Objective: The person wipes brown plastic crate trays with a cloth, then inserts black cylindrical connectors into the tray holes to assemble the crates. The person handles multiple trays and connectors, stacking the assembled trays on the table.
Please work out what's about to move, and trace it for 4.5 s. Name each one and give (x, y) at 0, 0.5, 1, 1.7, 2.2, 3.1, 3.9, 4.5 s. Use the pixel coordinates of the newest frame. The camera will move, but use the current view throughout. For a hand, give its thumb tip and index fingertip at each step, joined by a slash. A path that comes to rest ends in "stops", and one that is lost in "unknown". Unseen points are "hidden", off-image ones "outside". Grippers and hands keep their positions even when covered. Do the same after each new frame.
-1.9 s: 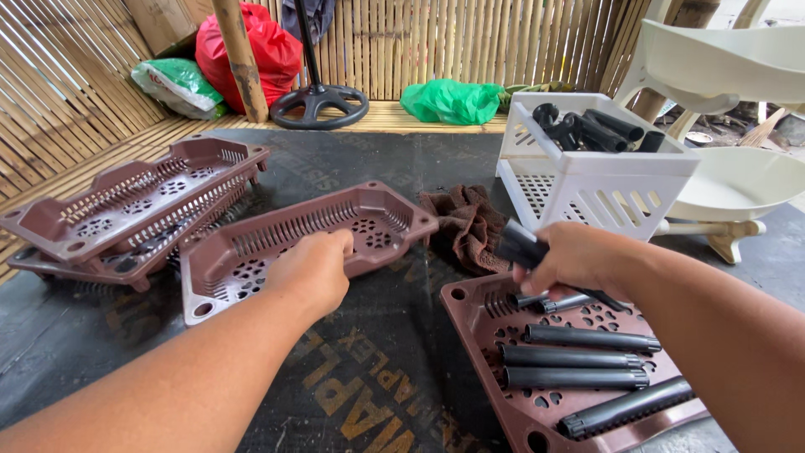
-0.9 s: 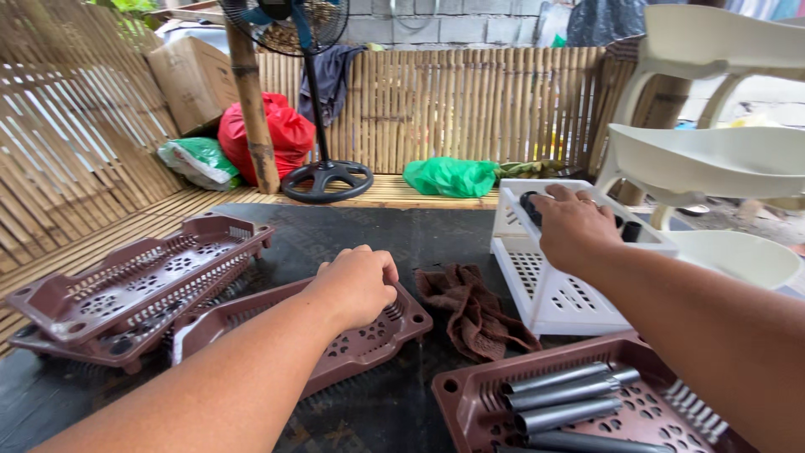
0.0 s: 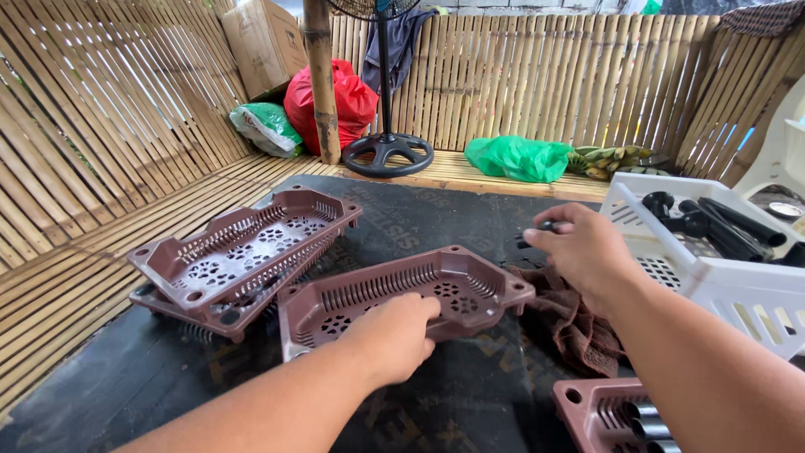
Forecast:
brown perforated plastic tray: (402, 299) (370, 276) stops
short black flared connector: (538, 234) (533, 211) (487, 200) (479, 193) (478, 192) (475, 191) (475, 198) (478, 198)
left hand: (427, 350)/(428, 325) (413, 229)/(414, 234) (412, 201)/(393, 207) (414, 208)/(390, 201) (422, 220)/(418, 199) (422, 222)/(413, 196) (425, 224)/(416, 200) (423, 224)/(418, 203)
right hand: (528, 237)/(537, 226) (526, 213)/(541, 199) (498, 192)/(507, 192) (482, 209)/(499, 184) (475, 202)/(488, 190) (471, 192)/(487, 203) (486, 171)/(482, 198) (490, 170)/(476, 214)

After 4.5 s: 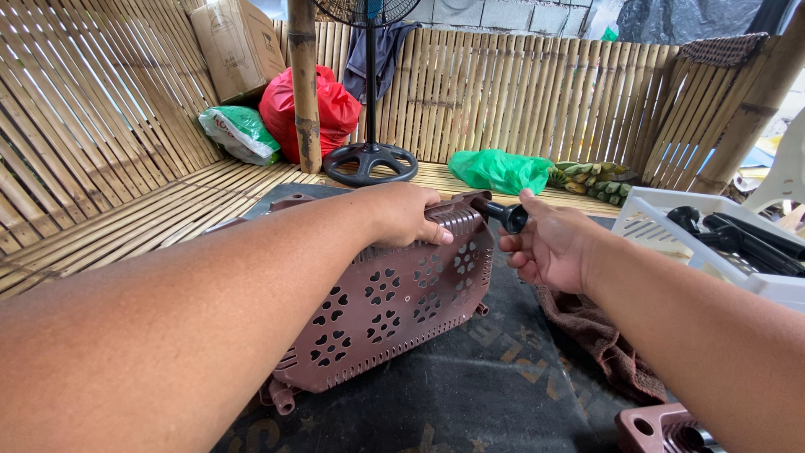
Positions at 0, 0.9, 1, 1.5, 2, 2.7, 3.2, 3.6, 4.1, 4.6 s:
right hand: (516, 185)/(498, 230) (487, 223)/(515, 194) (493, 218)/(511, 202) (493, 208)/(524, 183) (518, 190)/(512, 209) (501, 201)/(521, 201) (509, 191)/(502, 230) (493, 224)/(519, 213) (487, 219)/(519, 199) (511, 199)/(512, 223)

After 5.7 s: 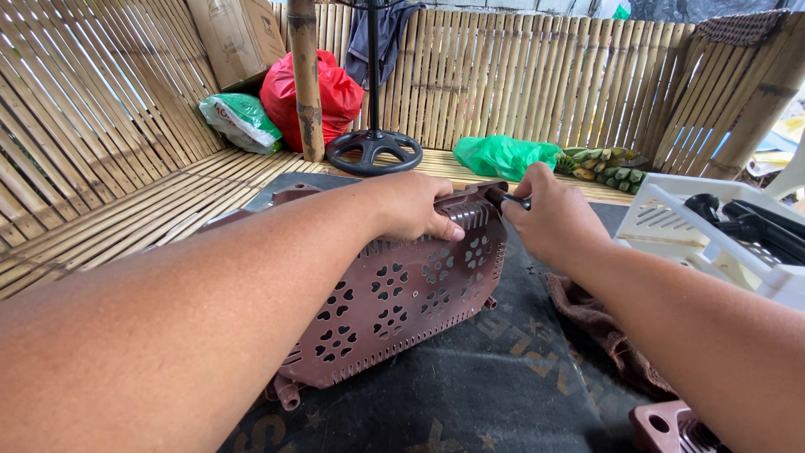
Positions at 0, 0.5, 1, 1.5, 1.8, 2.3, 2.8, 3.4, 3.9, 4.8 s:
right hand: (505, 208)/(530, 195) (493, 168)/(486, 193) (494, 164)/(502, 170) (509, 204)/(515, 206) (501, 195)/(530, 188) (523, 184)/(518, 207) (514, 187)/(524, 207) (516, 189)/(513, 215) (507, 192)/(513, 209) (498, 189)/(499, 207)

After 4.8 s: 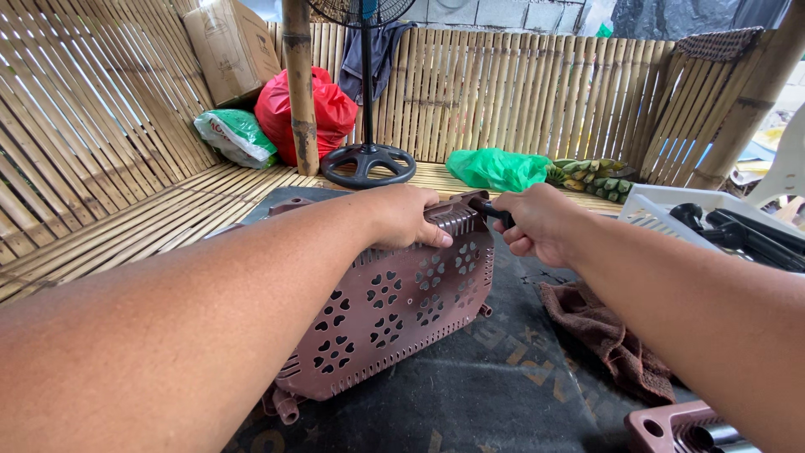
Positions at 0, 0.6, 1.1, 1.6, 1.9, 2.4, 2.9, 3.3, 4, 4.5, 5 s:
brown perforated plastic tray: (384, 299) (387, 304) (390, 299) (412, 296) (417, 350) (449, 366) (461, 368) (448, 378) (450, 306) (418, 288) (408, 290)
short black flared connector: (496, 214) (502, 218) (513, 213) (519, 240) (549, 322) (562, 349) (566, 365) (567, 363) (553, 278) (543, 222) (530, 213)
short black flared connector: hidden hidden hidden hidden hidden outside (774, 250) (726, 248) (553, 243) (497, 254) (442, 277)
left hand: (449, 246)/(434, 219) (456, 252)/(441, 221) (458, 249)/(442, 221) (474, 277)/(456, 242) (495, 346)/(494, 325) (564, 387)/(541, 328) (590, 359)/(581, 294) (438, 395)/(420, 356) (430, 300)/(425, 306) (408, 236)/(408, 263) (393, 223)/(395, 248)
right hand: (491, 196)/(492, 214) (510, 201)/(508, 214) (504, 225)/(524, 218) (543, 237)/(540, 247) (674, 354)/(672, 353) outside/(787, 338) (767, 260)/(753, 249) (728, 212)/(720, 211) (562, 224)/(546, 232) (512, 205)/(487, 238) (427, 233)/(434, 242)

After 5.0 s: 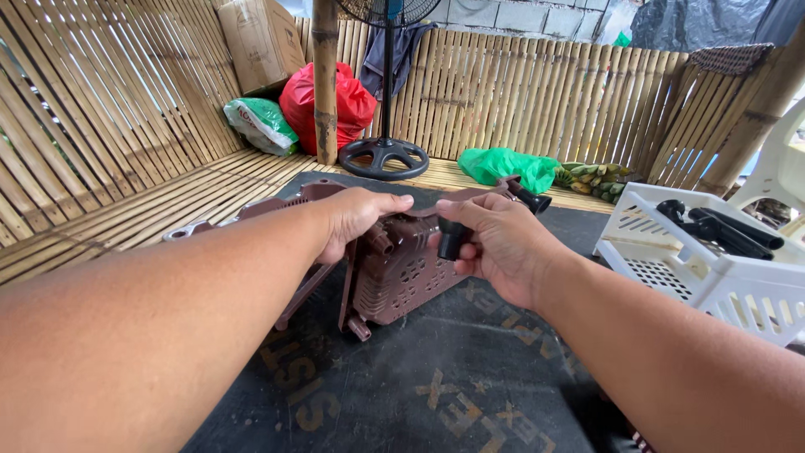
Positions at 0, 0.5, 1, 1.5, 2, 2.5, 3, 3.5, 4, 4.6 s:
brown perforated plastic tray: (421, 258) (433, 251) (445, 246) (437, 252) (431, 249) (435, 252) (435, 249) (436, 251) (436, 248) (431, 237)
short black flared connector: (531, 199) (531, 193) (535, 190) (532, 191) (530, 187) (526, 187) (528, 189) (529, 189) (518, 181) (503, 174)
short black flared connector: (453, 237) (517, 286) (518, 273) (518, 260) hidden hidden hidden hidden hidden hidden
brown cloth: (599, 316) (599, 316) (563, 312) (489, 318) (473, 308) (477, 314) (456, 319) (458, 322) (464, 316) (453, 356)
left hand: (412, 198)/(411, 222) (406, 194)/(411, 221) (409, 196)/(415, 220) (408, 198)/(415, 223) (405, 196)/(412, 219) (413, 196)/(418, 218) (410, 195)/(425, 223) (407, 199)/(415, 221) (406, 193)/(419, 221) (390, 191)/(401, 218)
right hand: (441, 202)/(447, 211) (499, 269)/(490, 260) (555, 306)/(566, 298) (478, 234)/(484, 240) (437, 221)/(438, 216) (435, 229)/(431, 217) (410, 233)/(398, 215) (419, 256)/(415, 246) (424, 259)/(408, 228) (387, 295)/(375, 247)

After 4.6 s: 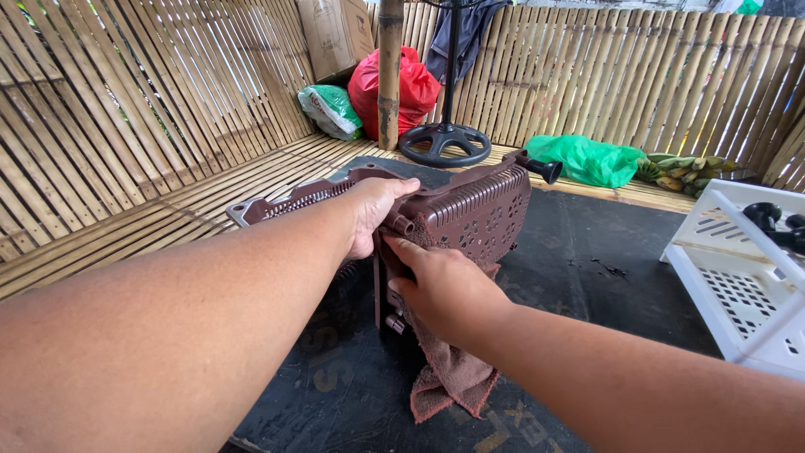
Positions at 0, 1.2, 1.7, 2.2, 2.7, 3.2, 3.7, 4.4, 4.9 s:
brown perforated plastic tray: (455, 229) (454, 241) (454, 242) (469, 251) (465, 259) (467, 253) stops
short black flared connector: (543, 169) (537, 166) (548, 171) (579, 185) (594, 190) (579, 185) (539, 169) (522, 163) (519, 163)
short black flared connector: hidden hidden hidden hidden hidden hidden (573, 261) (490, 249) (483, 258)
brown cloth: (450, 352) (517, 335) (465, 303) (491, 301) (521, 303) (513, 313) (560, 326) stops
left hand: (416, 179)/(426, 208) (411, 183)/(419, 208) (428, 185)/(444, 213) (436, 192)/(441, 214) (434, 196)/(439, 216) (431, 187)/(438, 209) (460, 174)/(470, 194) (451, 198)/(457, 220) (454, 198)/(464, 226)
right hand: (393, 282)/(388, 234) (498, 286)/(487, 287) (450, 226)/(420, 200) (515, 233)/(497, 204) (556, 222)/(542, 186) (522, 264)/(511, 260) (583, 237)/(570, 239) (478, 253)/(485, 246) (471, 239)/(482, 264)

